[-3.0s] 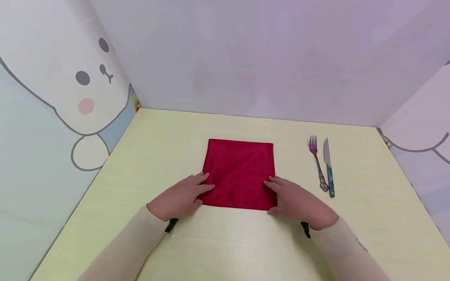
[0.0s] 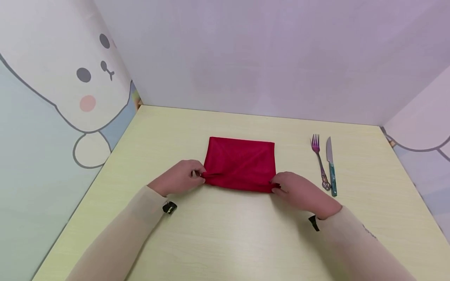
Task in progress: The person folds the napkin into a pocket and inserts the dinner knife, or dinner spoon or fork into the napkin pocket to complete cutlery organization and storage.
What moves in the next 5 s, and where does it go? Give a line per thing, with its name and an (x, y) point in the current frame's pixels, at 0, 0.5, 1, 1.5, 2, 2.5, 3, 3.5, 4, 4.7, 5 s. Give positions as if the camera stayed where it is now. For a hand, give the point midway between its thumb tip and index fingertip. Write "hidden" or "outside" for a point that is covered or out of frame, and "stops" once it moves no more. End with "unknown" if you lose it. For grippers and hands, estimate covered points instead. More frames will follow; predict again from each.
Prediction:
red cloth napkin: (240, 165) (241, 161) (243, 157) (243, 157) (243, 157) (243, 155) stops
left hand: (204, 181) (206, 172) (211, 156) (213, 154) (211, 154) (210, 152) stops
right hand: (274, 193) (277, 177) (276, 167) stops

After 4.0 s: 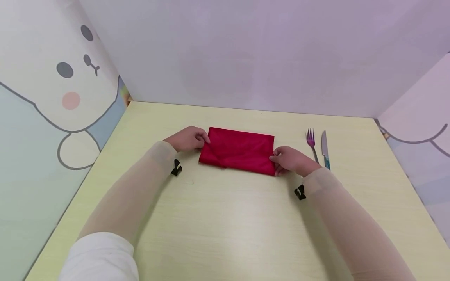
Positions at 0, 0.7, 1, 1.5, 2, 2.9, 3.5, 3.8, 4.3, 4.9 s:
left hand: (204, 144) (204, 144) (205, 147) (207, 145) (204, 148) (211, 159) (211, 163) (207, 175) (208, 177) (209, 158)
right hand: (273, 162) (273, 161) (273, 161) (274, 160) (273, 158) (246, 182) (216, 187) unknown

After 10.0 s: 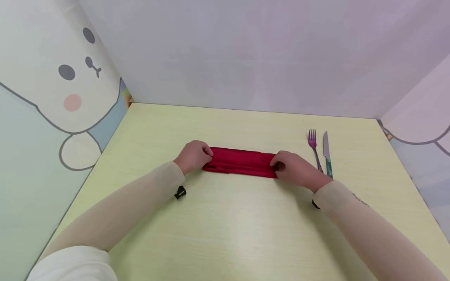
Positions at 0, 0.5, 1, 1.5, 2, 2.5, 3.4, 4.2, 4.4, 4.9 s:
left hand: (210, 158) (209, 160) (207, 157) (209, 164) (217, 168) (212, 168) (209, 164) stops
right hand: (275, 172) (240, 166) (228, 169) (228, 168) (232, 155) (230, 164) (220, 174) (218, 178) (220, 178) (223, 181)

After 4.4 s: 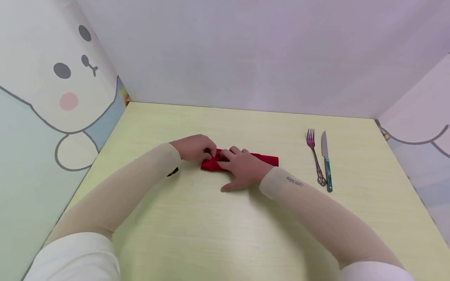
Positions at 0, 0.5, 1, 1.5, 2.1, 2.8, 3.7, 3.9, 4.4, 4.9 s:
left hand: (209, 159) (210, 163) (210, 163) (212, 179) (215, 180) (214, 172) (214, 170) (214, 171) (212, 176) (215, 173)
right hand: (218, 179) (222, 182) (227, 183) (242, 183) (249, 186) (268, 177) (269, 186) (270, 186) (264, 183) (249, 187)

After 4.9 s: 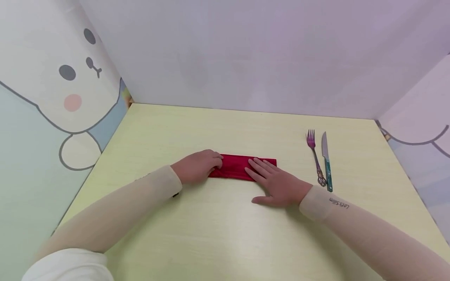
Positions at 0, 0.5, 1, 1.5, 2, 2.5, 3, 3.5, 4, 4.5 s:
left hand: (216, 172) (216, 171) (204, 174) (206, 174) (206, 175) (204, 173) (204, 172) (205, 162) (208, 147) (210, 147)

